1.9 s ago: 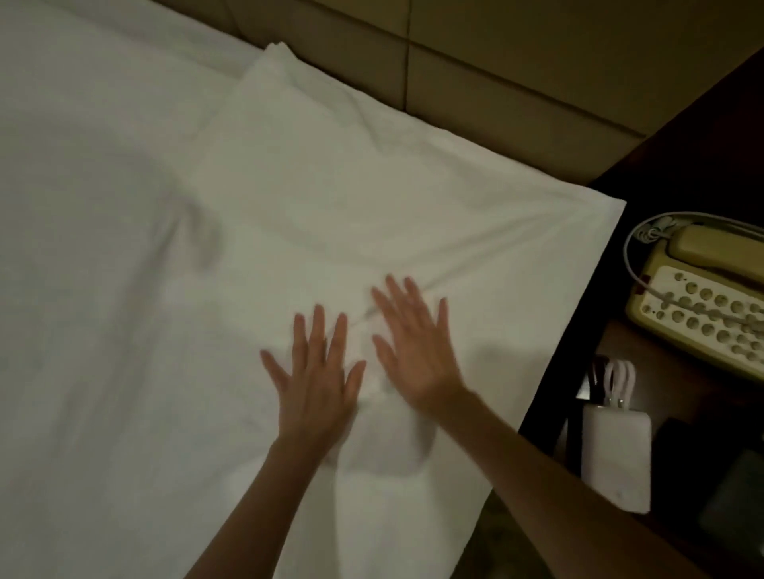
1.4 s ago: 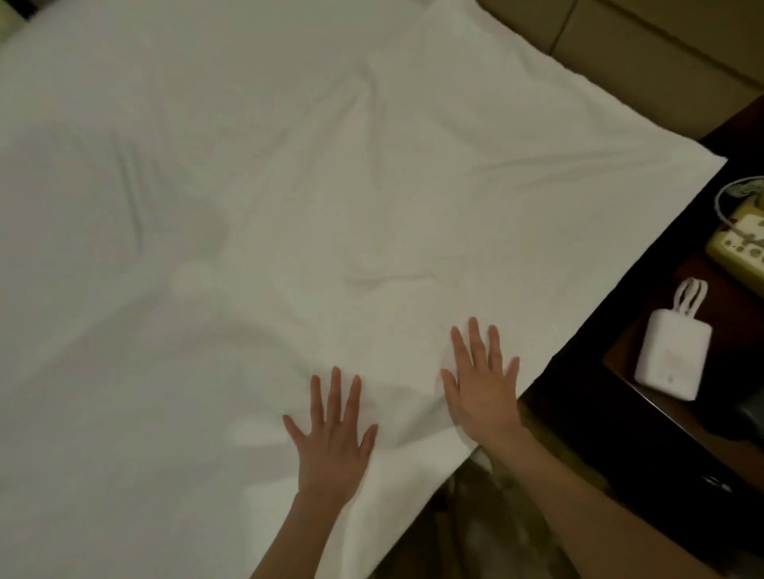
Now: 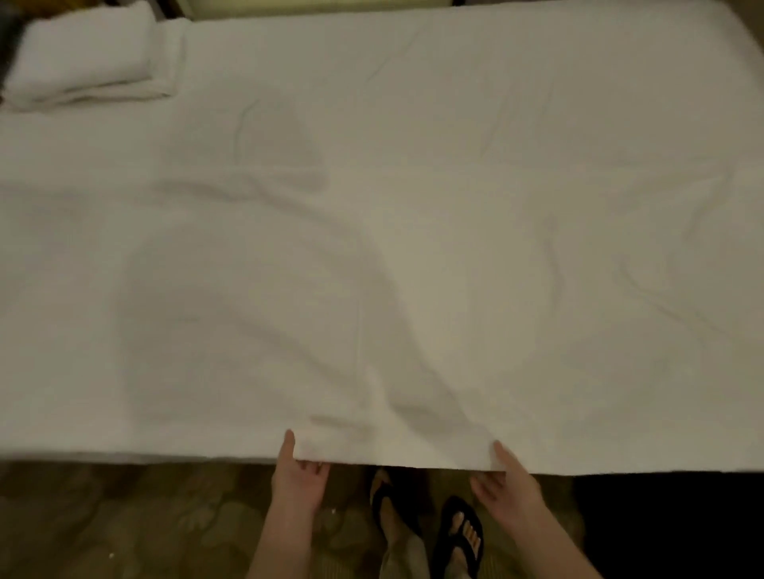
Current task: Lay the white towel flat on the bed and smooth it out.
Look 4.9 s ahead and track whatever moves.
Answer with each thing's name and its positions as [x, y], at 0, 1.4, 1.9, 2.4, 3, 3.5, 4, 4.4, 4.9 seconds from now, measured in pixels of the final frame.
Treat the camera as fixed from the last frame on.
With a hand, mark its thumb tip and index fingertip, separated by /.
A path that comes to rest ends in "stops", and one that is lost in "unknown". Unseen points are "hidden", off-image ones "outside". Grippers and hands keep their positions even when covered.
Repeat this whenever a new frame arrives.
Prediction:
large white towel: [382, 322] [298, 301] [298, 301] outside outside [53, 281] [224, 297] [248, 305] [228, 304]
left hand: [299, 430]/[309, 435] outside outside outside outside [29, 302]/[53, 248] [201, 349]/[221, 314] [118, 348]/[124, 333] [87, 455]/[99, 413]
right hand: [484, 446]/[480, 455] outside outside outside outside [59, 196]/[75, 208] [257, 244]/[286, 260] [249, 293]/[276, 311] [208, 355]/[226, 363]

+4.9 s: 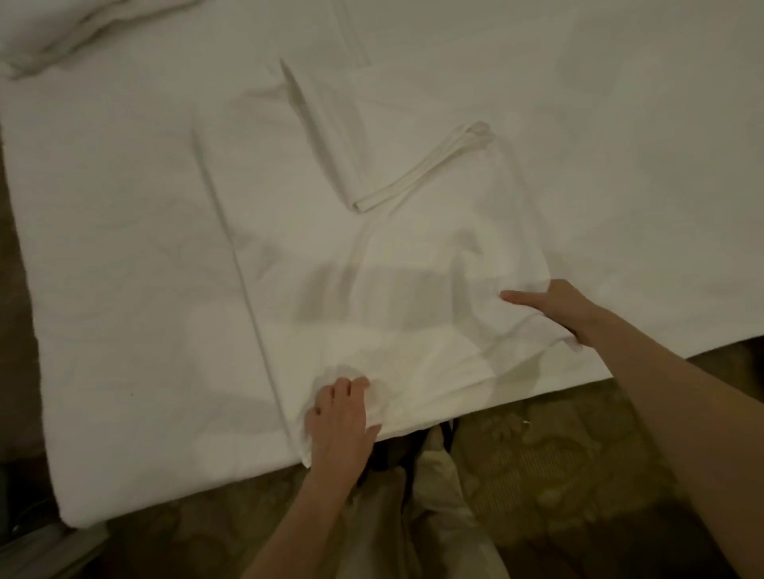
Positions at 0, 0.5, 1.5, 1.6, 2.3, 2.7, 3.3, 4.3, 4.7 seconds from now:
large white towel: [477, 233] [453, 256] [417, 267] [411, 270] [403, 261] [405, 239] [395, 230] [354, 211] [361, 227]
left hand: [381, 437]/[364, 394] [430, 405]/[452, 425] [251, 432]/[284, 415] [242, 417]/[276, 400] [205, 490]/[237, 496] [284, 243]/[292, 245] [238, 123]/[215, 98] [200, 114]/[193, 121] [207, 187]/[205, 186]
right hand: [499, 294]/[505, 299] [464, 254]/[454, 258] [467, 338]/[495, 337] [457, 322]/[498, 325] [431, 258]/[473, 237] [350, 214]/[347, 229] [440, 72]/[400, 94] [367, 78]/[378, 82] [375, 137]/[388, 143]

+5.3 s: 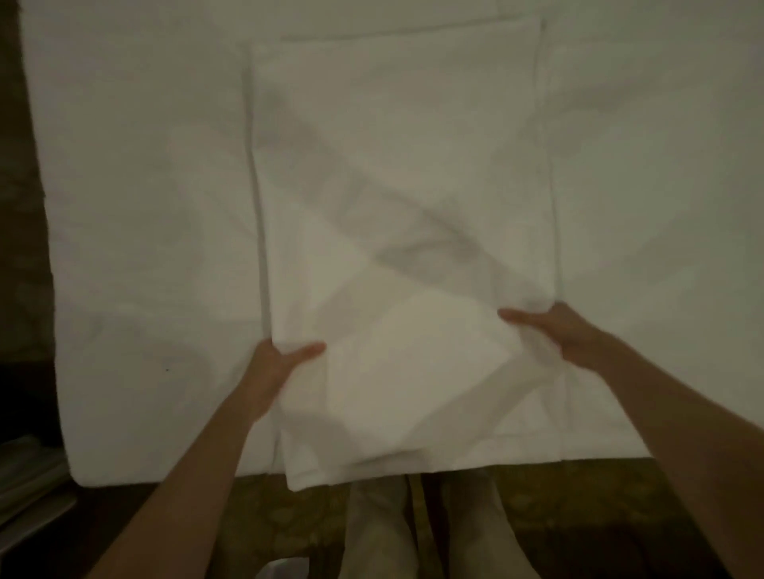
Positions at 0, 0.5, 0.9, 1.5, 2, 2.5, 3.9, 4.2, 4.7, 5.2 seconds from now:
large white towel: [466, 257] [467, 275] [466, 286] [465, 309] [467, 316] [461, 305] [433, 280] [428, 251] [416, 225] [428, 246]
left hand: [324, 348]/[316, 336] [312, 395]/[306, 390] [343, 498]/[298, 439] [302, 463]/[293, 465] [294, 453]/[321, 436] [258, 446]/[282, 418] [195, 225]/[242, 231] [220, 79]/[260, 99] [283, 52]/[267, 84] [279, 159]/[279, 159]
right hand: [497, 313]/[501, 314] [492, 397]/[493, 381] [481, 421]/[487, 400] [514, 411]/[521, 411] [514, 413]/[517, 395] [484, 404]/[491, 388] [494, 163]/[486, 179] [496, 92]/[499, 109] [487, 61]/[488, 80] [475, 124]/[484, 140]

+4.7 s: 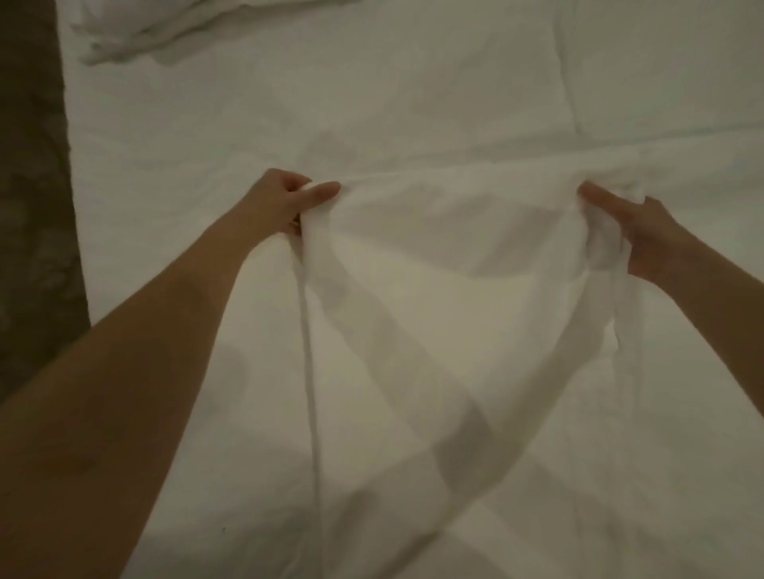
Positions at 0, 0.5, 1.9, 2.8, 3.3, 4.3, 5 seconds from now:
large white towel: [501, 364] [513, 380] outside outside outside outside outside
left hand: [341, 183]/[320, 208] [336, 287]/[334, 282] outside outside [749, 499]/[742, 489] outside [690, 502]/[695, 520]
right hand: [580, 183]/[572, 190] [560, 240]/[565, 248] outside outside outside outside outside

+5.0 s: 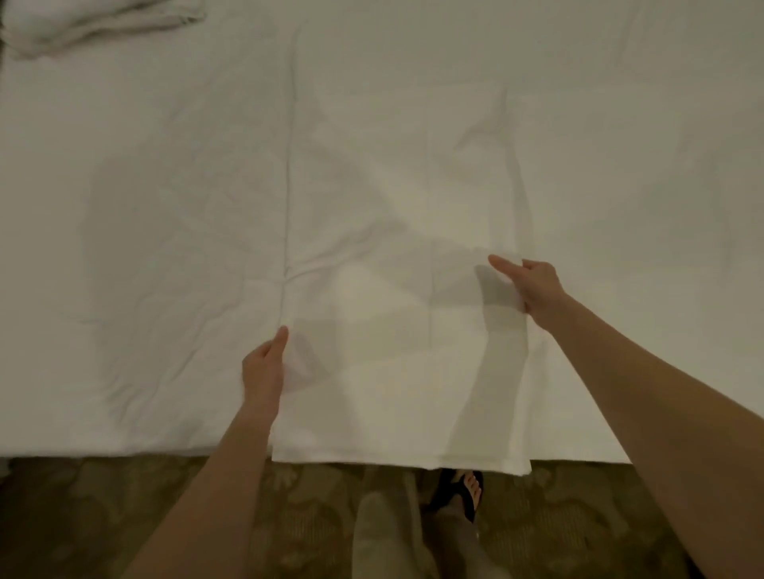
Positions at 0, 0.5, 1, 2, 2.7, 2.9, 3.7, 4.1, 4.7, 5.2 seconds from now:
large white towel: [454, 275] [426, 251] [426, 238] [648, 238] [736, 252] [732, 257] outside outside [761, 262] [748, 255]
left hand: [286, 328]/[295, 346] [316, 148]/[311, 162] [321, 147]/[320, 154] [598, 173]/[588, 173] [728, 244]/[694, 231] [656, 277]/[638, 266] [732, 422]/[734, 458] [636, 421]/[638, 406] [561, 429]/[568, 424] [567, 362]/[554, 405]
right hand: [486, 260]/[492, 267] [474, 120]/[481, 133] [481, 110]/[487, 123] [560, 60]/[567, 57] [762, 196]/outside outside outside outside outside outside

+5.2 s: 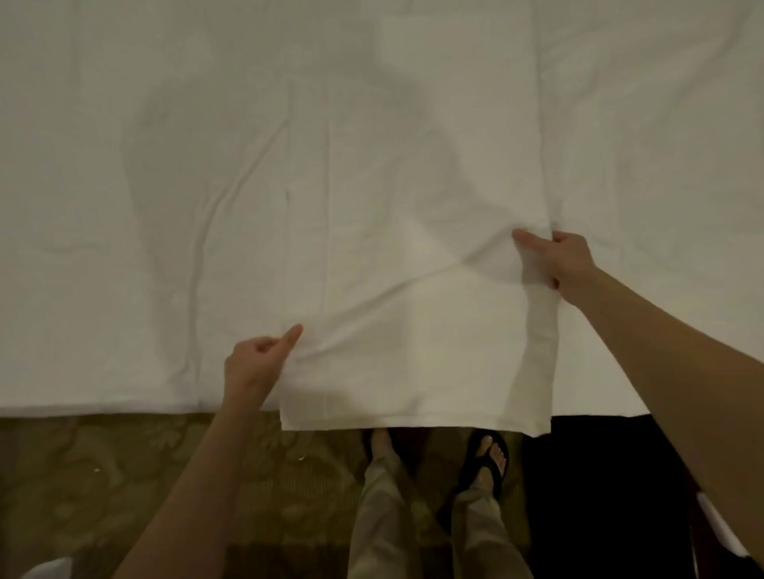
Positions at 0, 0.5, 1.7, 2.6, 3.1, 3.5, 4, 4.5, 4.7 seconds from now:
large white towel: [466, 221] [451, 221] [399, 209] [262, 215] [278, 220] [280, 214] [462, 155] [571, 209] [562, 211]
left hand: [297, 326]/[287, 366] [319, 144]/[313, 146] [312, 216]/[318, 226] [181, 265]/[201, 268] [169, 309]/[181, 302] [240, 270]/[235, 221] [566, 227]/[556, 112] [625, 271]/[613, 256] [506, 240]/[510, 241]
right hand: [513, 233]/[519, 239] [507, 120]/[511, 131] [307, 151]/[335, 120] [169, 179]/[195, 155] [148, 230]/[185, 208] [125, 164]/[189, 138] outside [630, 172]/[630, 177] [641, 222]/[636, 229]

